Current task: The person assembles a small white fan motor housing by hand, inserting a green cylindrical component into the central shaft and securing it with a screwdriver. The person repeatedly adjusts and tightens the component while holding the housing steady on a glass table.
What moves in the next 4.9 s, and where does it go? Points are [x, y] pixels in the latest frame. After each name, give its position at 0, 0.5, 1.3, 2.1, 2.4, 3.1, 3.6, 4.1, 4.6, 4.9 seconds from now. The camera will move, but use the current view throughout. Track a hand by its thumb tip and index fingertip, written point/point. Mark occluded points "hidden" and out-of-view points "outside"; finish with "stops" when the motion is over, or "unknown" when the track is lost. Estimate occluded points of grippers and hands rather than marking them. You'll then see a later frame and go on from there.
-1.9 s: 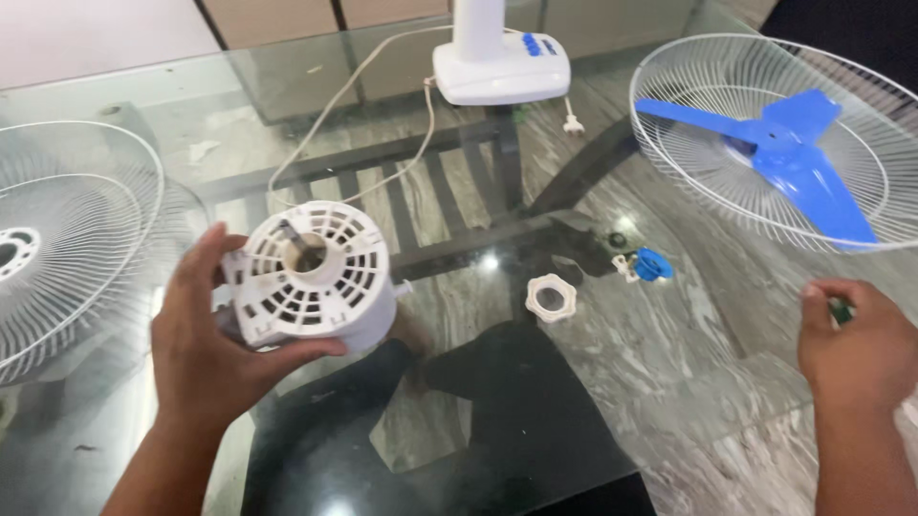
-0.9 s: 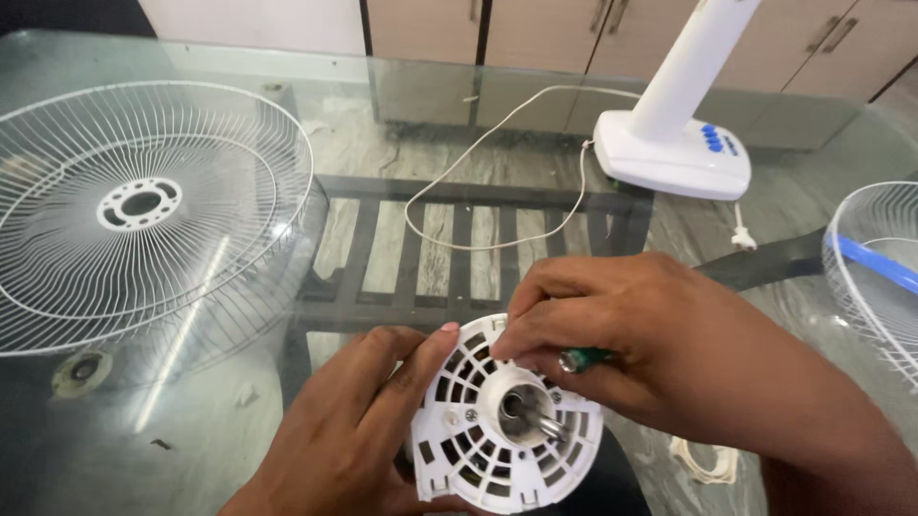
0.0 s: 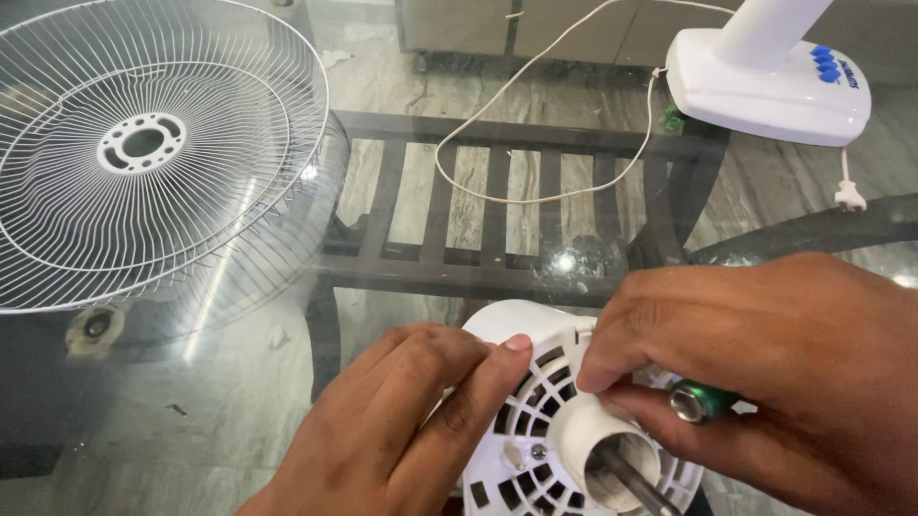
white fan motor housing: [581, 430] [581, 428] [557, 420] [544, 403] [551, 405] [555, 407] [561, 410] [557, 402] [553, 401] [567, 401]
green screwdriver: [703, 401] [717, 326] [683, 252] [801, 314] [721, 306] [701, 331] [683, 395] [628, 396] [643, 395] [658, 378]
left hand: [490, 412]/[516, 344] [521, 452]/[519, 332] [511, 454]/[495, 322] outside/[477, 305] outside/[487, 304] [531, 515]/[488, 315] outside/[484, 315] outside/[481, 309] outside/[484, 304] [543, 513]/[491, 315]
right hand: [623, 432]/[600, 386] [620, 384]/[613, 330] [579, 284]/[573, 228] [774, 343]/[691, 261] [711, 338]/[700, 244] [692, 365]/[697, 233] [701, 432]/[637, 273] [672, 455]/[629, 370] [669, 467]/[647, 346] [672, 428]/[689, 296]

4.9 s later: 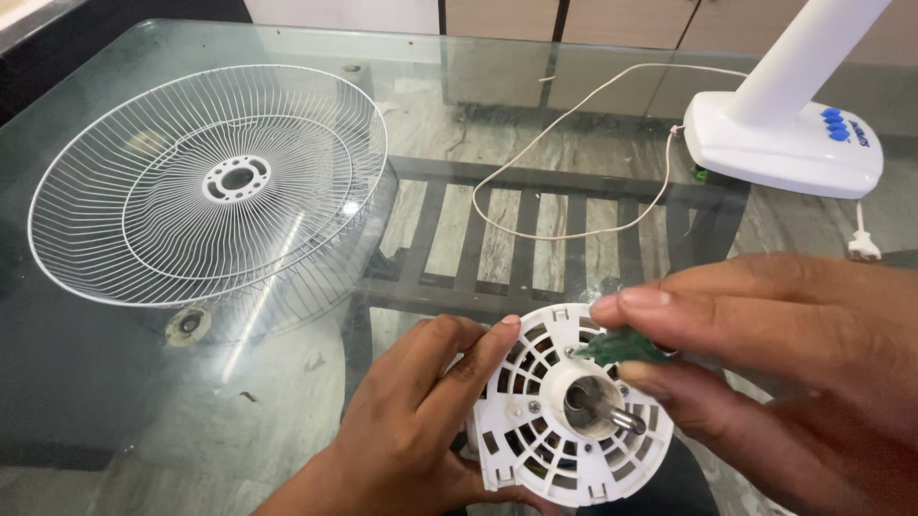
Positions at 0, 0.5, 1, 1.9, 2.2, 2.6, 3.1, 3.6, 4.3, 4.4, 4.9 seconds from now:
white fan motor housing: [574, 406] [564, 416] [576, 430] [581, 448] stops
green screwdriver: [620, 348] [589, 359] [565, 359] [592, 353] [591, 332] [602, 347] [600, 338] [616, 344] [621, 351] [619, 341] [611, 354]
left hand: [549, 489]/[510, 319] [547, 498]/[504, 327] [486, 440]/[496, 349] [675, 361]/[642, 267] [673, 348]/[631, 278] [642, 357]/[689, 310] [614, 318]/[678, 303] [639, 330]/[723, 273] [657, 384]/[684, 321] [649, 364]/[683, 322] [640, 347]/[697, 316]
right hand: [635, 390]/[632, 288] [616, 390]/[593, 310] [570, 392]/[557, 316] [607, 339]/[647, 275] [588, 341]/[621, 281] [606, 373]/[594, 326] [626, 356]/[596, 299] [619, 371]/[595, 246] [626, 365]/[601, 294] [611, 372]/[612, 306] [622, 370]/[592, 272]

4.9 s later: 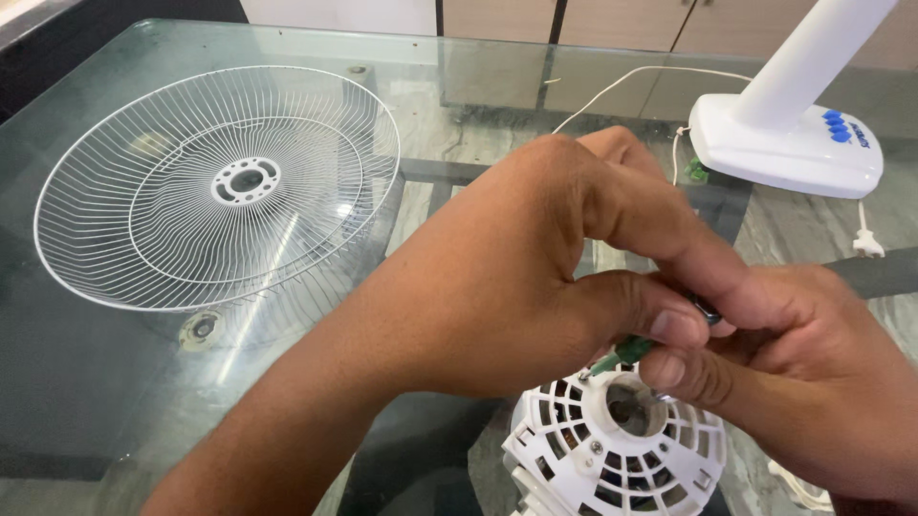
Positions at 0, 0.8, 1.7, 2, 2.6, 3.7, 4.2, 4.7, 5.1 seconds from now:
green screwdriver: [645, 341] [650, 337] [636, 326] [637, 332] [654, 317] [648, 324] [652, 330] [638, 326] [648, 326]
left hand: [688, 331]/[747, 300] [706, 332]/[723, 288] [693, 320]/[710, 272] [693, 331]/[704, 274] [717, 331]/[709, 276] [687, 314]/[691, 325] [674, 309]/[699, 293] [677, 303]/[689, 273] [664, 304]/[701, 288]
right hand: [650, 357]/[616, 263] [662, 349]/[632, 319] [660, 329]/[643, 322] [667, 326]/[622, 309] [662, 330]/[647, 340] [657, 336]/[646, 353] [645, 352]/[619, 337] [664, 348]/[629, 321] [648, 343]/[637, 338]

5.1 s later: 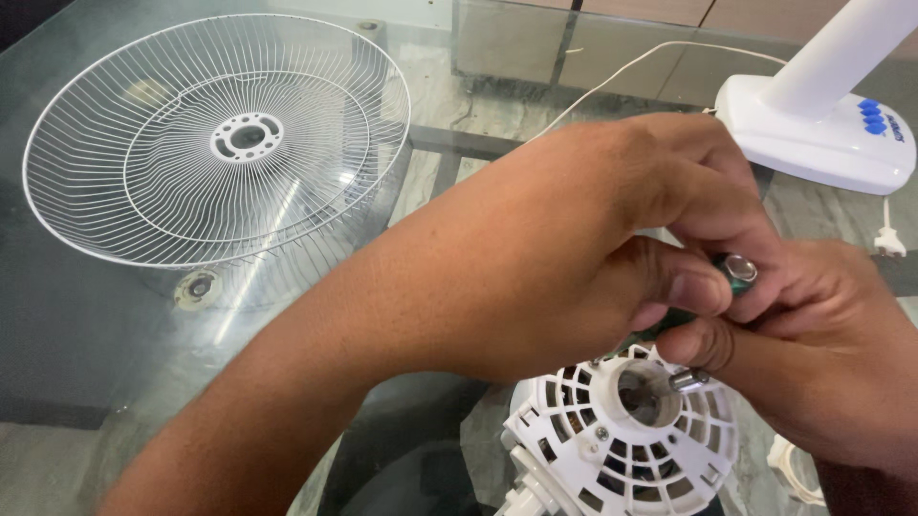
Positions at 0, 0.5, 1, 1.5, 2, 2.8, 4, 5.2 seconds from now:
white fan motor housing: [621, 424] [621, 424] [621, 424] [621, 424] [621, 424] [621, 424] [606, 379] [603, 393]
green screwdriver: [677, 312] [689, 287] [677, 303] [651, 306] [655, 296] hidden [724, 371] [697, 412]
left hand: [708, 288]/[752, 272] [742, 313]/[748, 266] [699, 305]/[703, 315] [669, 285]/[748, 284] [696, 272]/[739, 246] [511, 251]/[538, 254] [545, 353]/[576, 276] [526, 434]/[561, 272]
right hand: [670, 331]/[659, 326] [655, 331]/[645, 329] [654, 321]/[657, 331] [638, 304]/[637, 326] [633, 318]/[623, 300] outside [657, 383]/[674, 371] [686, 427]/[669, 381]

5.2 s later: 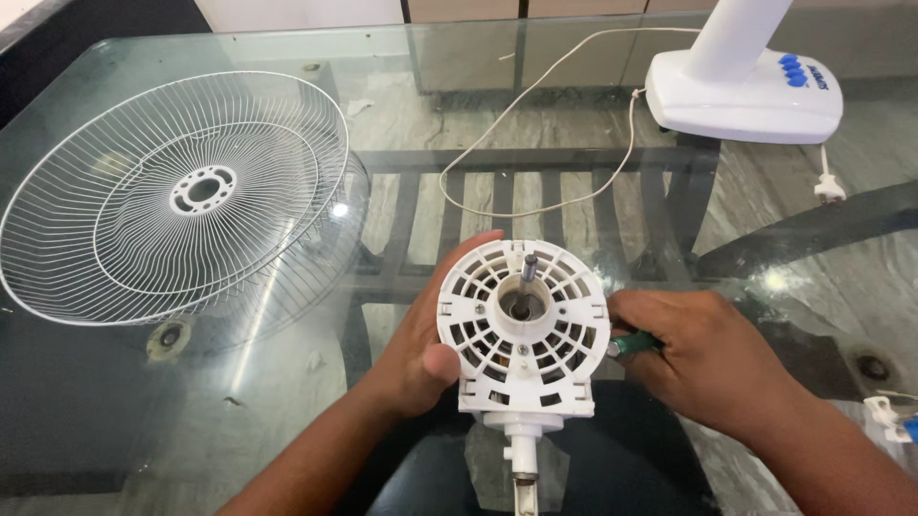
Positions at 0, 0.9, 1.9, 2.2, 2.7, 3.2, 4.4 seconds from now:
white fan motor housing: [522, 330] [525, 324] [546, 322] [535, 329] [541, 336] stops
green screwdriver: [634, 343] [634, 329] [784, 244] [712, 284] [650, 243] [610, 230] [606, 224]
left hand: [434, 358]/[489, 241] [468, 442]/[490, 227] [585, 411]/[463, 254] [472, 321]/[460, 277] [627, 211]/[644, 100] [656, 196]/[671, 146] [628, 223]/[638, 195]
right hand: [628, 358]/[606, 320] [618, 344]/[607, 311] [750, 259]/[765, 233] [690, 304]/[717, 256] [648, 273]/[644, 220] [609, 258]/[592, 196] [590, 261]/[598, 272]

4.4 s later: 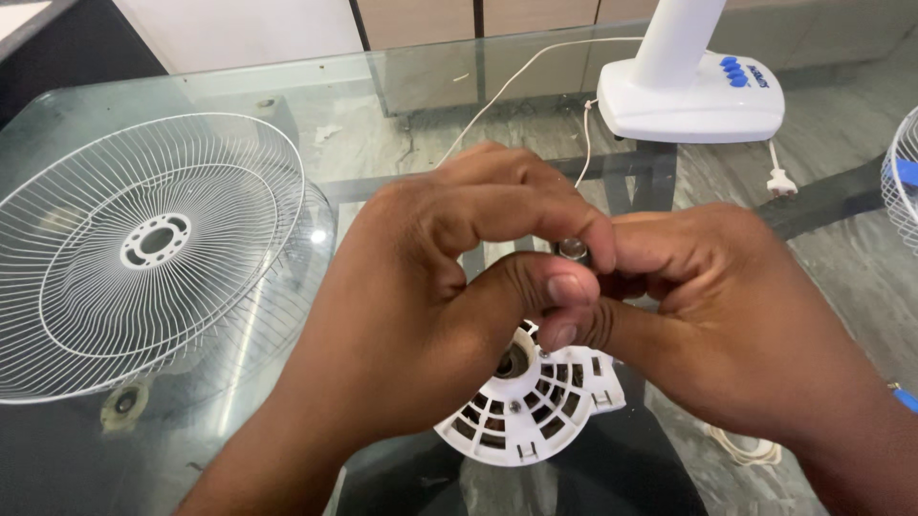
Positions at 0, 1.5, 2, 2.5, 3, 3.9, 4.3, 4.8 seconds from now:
green screwdriver: [564, 284] [536, 339] [534, 345] [529, 342] [530, 336] [528, 336] [529, 345] [530, 354]
left hand: [583, 295]/[592, 263] [598, 428]/[500, 338] [589, 415]/[509, 332] [578, 388]/[563, 328] [564, 380]/[552, 320] [567, 380]/[562, 318] [549, 388]/[567, 335] [536, 396]/[557, 346]
right hand: [553, 318]/[563, 327] [562, 376]/[566, 372] [551, 368]/[550, 369] [521, 381]/[525, 368] [533, 371]/[522, 346] [521, 384]/[502, 329] [517, 384]/[507, 353] [520, 407]/[506, 367]

